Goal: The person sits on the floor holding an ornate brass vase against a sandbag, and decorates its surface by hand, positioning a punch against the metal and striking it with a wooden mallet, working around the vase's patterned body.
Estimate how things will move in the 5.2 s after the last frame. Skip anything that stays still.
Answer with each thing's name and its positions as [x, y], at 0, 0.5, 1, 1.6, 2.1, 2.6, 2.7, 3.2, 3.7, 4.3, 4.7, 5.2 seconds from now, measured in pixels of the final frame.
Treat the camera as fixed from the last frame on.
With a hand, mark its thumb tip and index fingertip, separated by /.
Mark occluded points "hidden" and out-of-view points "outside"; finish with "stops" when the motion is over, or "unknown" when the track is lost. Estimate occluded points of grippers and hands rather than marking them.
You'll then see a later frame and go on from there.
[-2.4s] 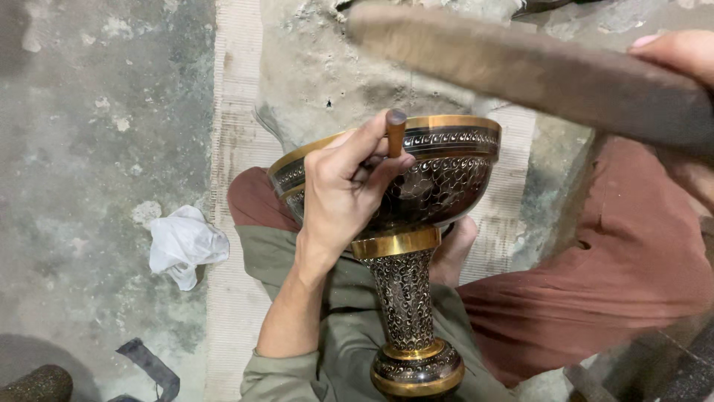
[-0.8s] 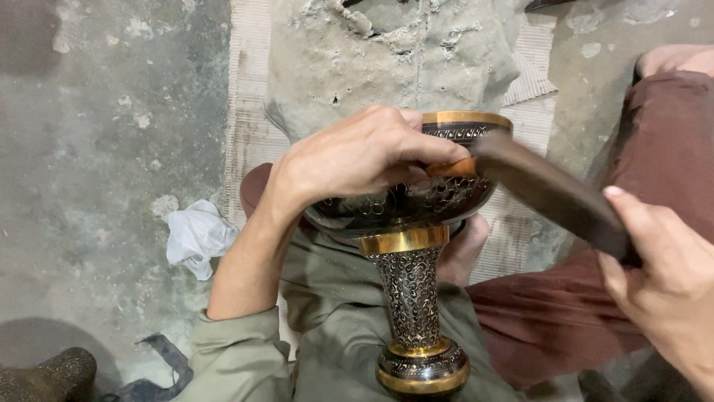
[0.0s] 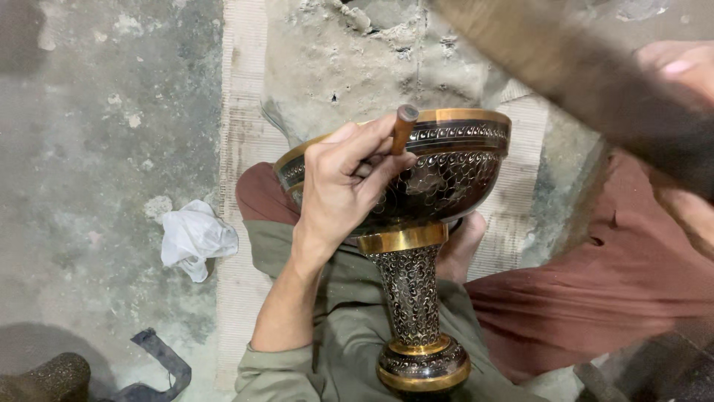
orange metal punch: [402, 134] [454, 172] [461, 178] [493, 203] [487, 186] [491, 197] [490, 195] [449, 182] [417, 177] [380, 170] [445, 176] [478, 199]
flat wooden mallet stick: [586, 80] [549, 190] [616, 188] [584, 243] [542, 252] [567, 223] [605, 225] [571, 198] [547, 193] [590, 193] [572, 196] [627, 234]
left hand: [405, 160]/[398, 111] [447, 191]/[461, 152] [459, 196]/[470, 160] [477, 217]/[512, 190] [473, 205]/[506, 171] [467, 208]/[505, 184] [467, 206]/[500, 181] [447, 193]/[459, 167] [421, 197]/[414, 192] [411, 178]/[399, 150] [444, 195]/[456, 158] [453, 212]/[493, 186]
right hand: [626, 155]/[618, 110] [572, 237]/[584, 204] [610, 240]/[611, 215] [573, 270]/[601, 247] [535, 288]/[557, 247] [581, 252]/[617, 221] [591, 260]/[611, 221] [634, 235]/[627, 180] [639, 214]/[636, 162] [653, 232]/[653, 178] [622, 245]/[619, 189] [605, 278]/[618, 232]

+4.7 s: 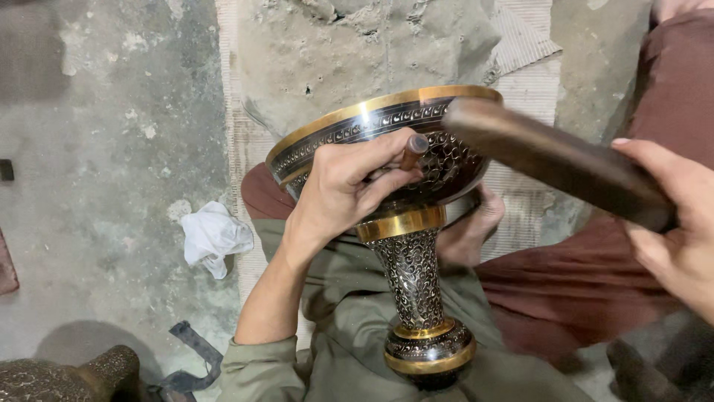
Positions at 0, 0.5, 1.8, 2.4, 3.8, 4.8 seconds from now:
orange metal punch: [411, 155] [445, 176] [446, 181] [418, 164] [387, 155] [424, 159]
flat wooden mallet stick: [561, 164] [623, 200] [589, 218] [610, 142] [548, 167] [544, 208]
left hand: [413, 175]/[417, 135] [423, 191]/[457, 161] [422, 194]/[462, 170] [393, 179]/[409, 150] [393, 173]/[394, 126] [407, 180]/[436, 144]
right hand: [619, 212]/[610, 152] [602, 249]/[612, 199] [584, 240]/[592, 199] [627, 200]/[614, 149] [608, 209]/[599, 155] [551, 250]/[563, 207]

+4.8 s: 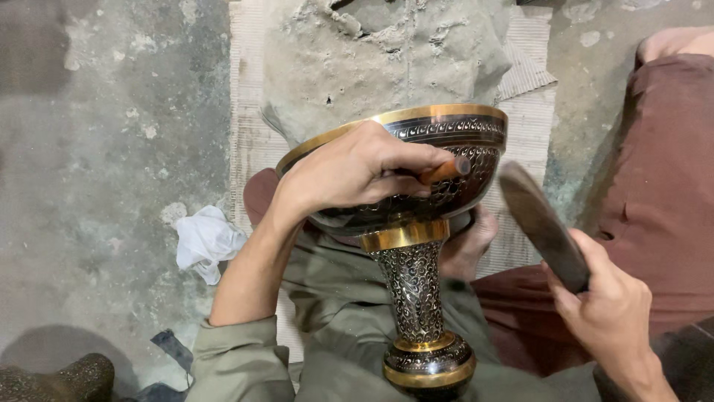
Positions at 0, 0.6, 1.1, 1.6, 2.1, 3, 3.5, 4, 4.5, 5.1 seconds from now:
orange metal punch: [443, 172] [445, 186] [408, 171] hidden hidden [429, 173] [430, 165] [427, 166] [423, 165] [422, 154]
flat wooden mallet stick: [546, 227] [545, 215] [559, 177] [515, 157] [445, 207] [601, 207] [531, 220] [616, 195] [639, 203] [556, 208]
left hand: [424, 192]/[456, 159] [423, 202]/[455, 175] [403, 185]/[409, 150] [382, 182]/[379, 172] [378, 210]/[349, 194] [412, 192]/[436, 158] [410, 187]/[442, 155] [408, 186]/[435, 151] [403, 183]/[431, 149] [405, 178]/[432, 147]
right hand: [552, 268]/[564, 226] [578, 240]/[592, 206] [614, 213]/[613, 158] [604, 162]/[586, 109] [573, 191]/[544, 130] [613, 250]/[641, 203] [572, 271]/[568, 210] [582, 242]/[606, 210] [578, 246]/[621, 203] [576, 257]/[588, 205]

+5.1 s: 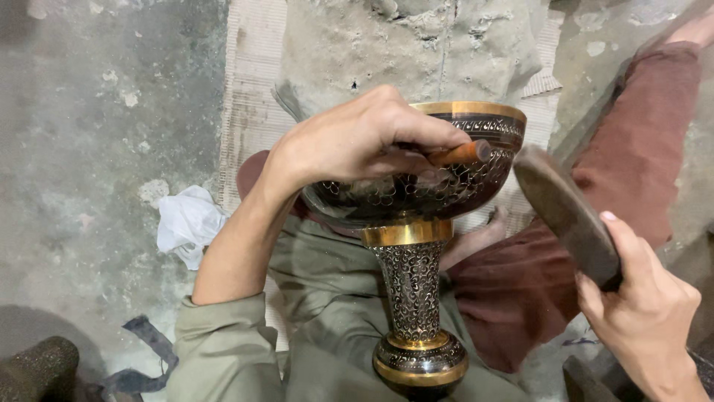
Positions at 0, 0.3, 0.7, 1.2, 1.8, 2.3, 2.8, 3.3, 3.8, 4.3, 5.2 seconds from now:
orange metal punch: [456, 154] [457, 157] [445, 150] [420, 125] [366, 135] [378, 132] [398, 129] [352, 128] [368, 124] [365, 128] [250, 131]
flat wooden mallet stick: [570, 218] [640, 208] [648, 198] [602, 86] [492, 56] [553, 86] [564, 103] [563, 87] [492, 30] [533, 72] [686, 220]
left hand: [434, 179]/[469, 148] [433, 180]/[472, 150] [422, 175]/[449, 145] [412, 150]/[426, 104] [393, 152]/[367, 121] [393, 152]/[383, 116] [406, 153]/[407, 115] [381, 139]/[361, 126] [395, 139]/[377, 122] [392, 142]/[380, 119] [258, 130]/[267, 130]
right hand: [584, 267]/[605, 218] [589, 252]/[629, 215] [618, 241]/[625, 179] [639, 162]/[638, 96] [609, 87]/[583, 37] [641, 105]/[609, 69] [659, 85]/[643, 56] [642, 85]/[626, 57] [617, 47]/[600, 24] [623, 51]/[603, 26] [636, 255]/[665, 251]

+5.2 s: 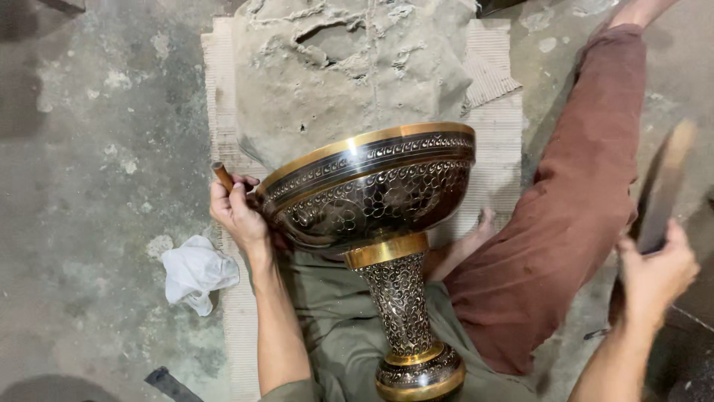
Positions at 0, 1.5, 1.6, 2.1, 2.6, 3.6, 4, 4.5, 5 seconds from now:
orange metal punch: [225, 180] [236, 179] [235, 177] [249, 189] [198, 193] [483, 142] [485, 149] [479, 159] [486, 164]
flat wooden mallet stick: [663, 192] hidden hidden hidden hidden [618, 284] [567, 155] [607, 161] [574, 171]
left hand: [233, 178]/[241, 176] [244, 174]/[250, 193] [245, 174]/[253, 189] [243, 183]/[271, 172] [217, 182]/[216, 177] [481, 167]/[494, 118] [477, 174]/[497, 133] [474, 180]/[489, 141] [480, 186]/[494, 150]
right hand: [622, 235]/[651, 226] [416, 336]/[409, 278] [415, 336]/[408, 277] [399, 366]/[418, 276] [613, 291]/[603, 295] [577, 273]/[585, 274] [598, 216]/[623, 191] [603, 203]/[630, 171] [590, 229]/[612, 202]

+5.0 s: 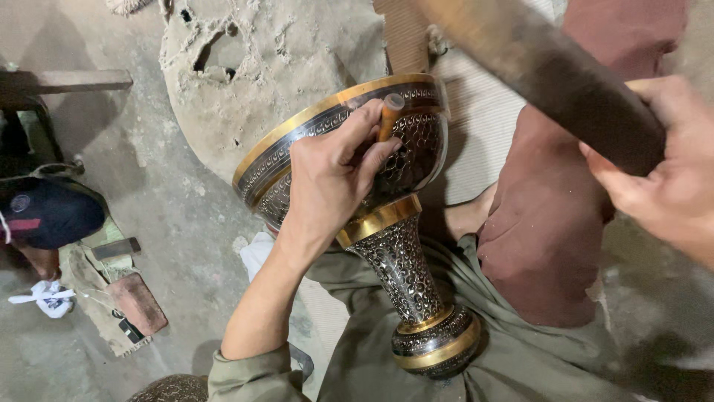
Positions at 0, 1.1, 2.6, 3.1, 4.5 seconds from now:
orange metal punch: [388, 118] [430, 149] hidden hidden [413, 154]
flat wooden mallet stick: [547, 74] [614, 160] [476, 144] [476, 172] [580, 187]
left hand: [395, 143]/[387, 101] [409, 174]/[439, 138] [358, 168]/[342, 163] [360, 174]/[334, 164] [402, 174]/[426, 137]
right hand: [589, 145]/[607, 100] [558, 254]/[596, 231] [609, 153]/[585, 101] [628, 176]/[593, 124] [567, 237]/[598, 218]

